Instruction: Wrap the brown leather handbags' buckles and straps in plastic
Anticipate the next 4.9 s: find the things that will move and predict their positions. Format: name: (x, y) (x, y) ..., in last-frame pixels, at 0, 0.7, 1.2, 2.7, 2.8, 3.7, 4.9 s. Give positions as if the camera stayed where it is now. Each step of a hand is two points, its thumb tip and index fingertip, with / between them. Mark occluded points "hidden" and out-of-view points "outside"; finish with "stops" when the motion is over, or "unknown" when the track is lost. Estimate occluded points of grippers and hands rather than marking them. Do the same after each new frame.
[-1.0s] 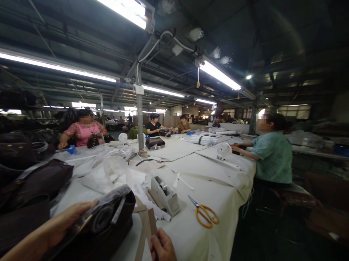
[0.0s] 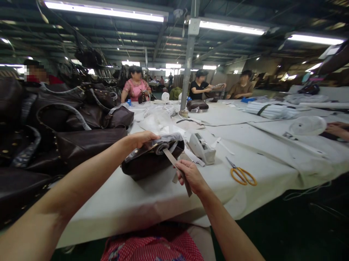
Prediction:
cardboard strip: (177, 169) (168, 166) (161, 139) (162, 139) (162, 139) (164, 137) (161, 135)
left hand: (165, 138)/(159, 141) (169, 142)/(163, 145) (170, 143)/(164, 147) (166, 144)/(166, 146) (165, 145)/(166, 146) (165, 144)/(161, 139) (163, 144)/(159, 138)
right hand: (175, 162)/(176, 169) (162, 152)/(162, 155) (163, 150)/(171, 151) (166, 145)/(168, 144) (166, 144)/(167, 143) (165, 142)/(168, 143) (161, 137)/(159, 138)

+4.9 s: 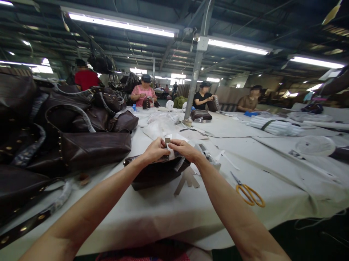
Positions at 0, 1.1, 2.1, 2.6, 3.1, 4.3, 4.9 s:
cardboard strip: (168, 144) (171, 145) (170, 147) (170, 147) (169, 148) (170, 154) (169, 153)
left hand: (169, 153)/(165, 146) (169, 151)/(167, 148) (168, 152)/(169, 152) (170, 152)/(169, 153) (167, 153)/(171, 151) (166, 154)/(168, 154) (167, 151)/(168, 154)
right hand: (168, 146)/(165, 147) (170, 146)/(172, 148) (170, 147)/(171, 150) (170, 147)/(172, 150) (169, 147)/(171, 149) (173, 152)/(166, 152) (173, 154)/(167, 154)

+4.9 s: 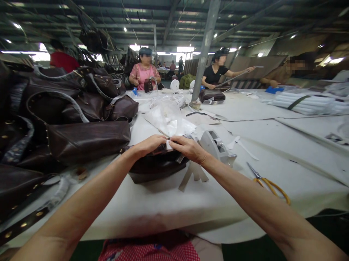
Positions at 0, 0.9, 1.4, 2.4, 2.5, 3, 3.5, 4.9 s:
brown leather handbag: (157, 164) (165, 173) (164, 170) (153, 172) (151, 171) (148, 169) (149, 170) (148, 173)
cardboard strip: (169, 145) (175, 154) (173, 152) (172, 152) (173, 151) (172, 149) (171, 149) (168, 149)
left hand: (167, 143)/(168, 147) (181, 156)/(175, 156) (178, 152)/(173, 153) (172, 152)/(171, 154) (172, 152)/(171, 154) (170, 152)/(170, 154) (172, 150)/(170, 153) (173, 150)/(171, 151)
right hand: (175, 146)/(167, 146) (230, 143)/(232, 143) (227, 142)/(229, 143) (185, 157)/(187, 157) (175, 157)/(178, 158) (171, 153)/(174, 161) stops

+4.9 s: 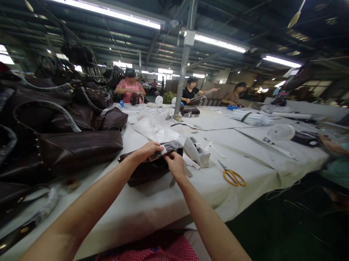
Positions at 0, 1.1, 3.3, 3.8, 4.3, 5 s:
brown leather handbag: (150, 168) (155, 167) hidden (231, 142) stops
brown leather handbag: (81, 149) (81, 149) (91, 154) (131, 159) (128, 176) (126, 185)
left hand: (167, 150)/(165, 152) (138, 164)/(137, 145) (57, 124)/(59, 125) (115, 159)/(111, 154) (117, 217)/(114, 214) (97, 212)/(94, 205)
right hand: (164, 156)/(168, 158) (172, 157)/(169, 160) unknown

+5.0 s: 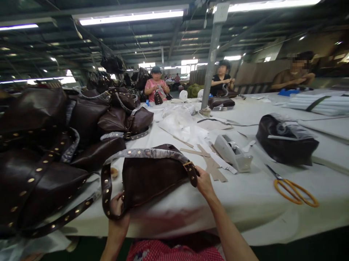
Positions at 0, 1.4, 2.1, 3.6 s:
brown leather handbag: (153, 178) (153, 175) (153, 175) (148, 172)
left hand: (131, 199)/(128, 192) (180, 177)/(192, 171) (171, 159)/(171, 161) (182, 175)/(178, 176)
right hand: (188, 167)/(188, 172) (188, 181)/(186, 181) (188, 187)/(186, 186) (209, 202)/(203, 207)

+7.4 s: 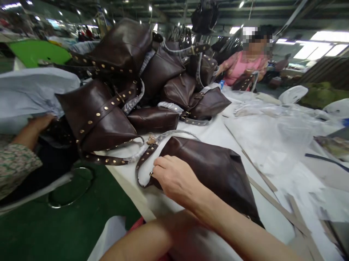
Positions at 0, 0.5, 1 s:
brown leather handbag: (210, 174) (192, 168) (181, 165)
small brown tape roll: (152, 140) (150, 140) (191, 116)
right hand: (154, 174)/(155, 180) (151, 145)/(150, 142) (194, 120)/(192, 113)

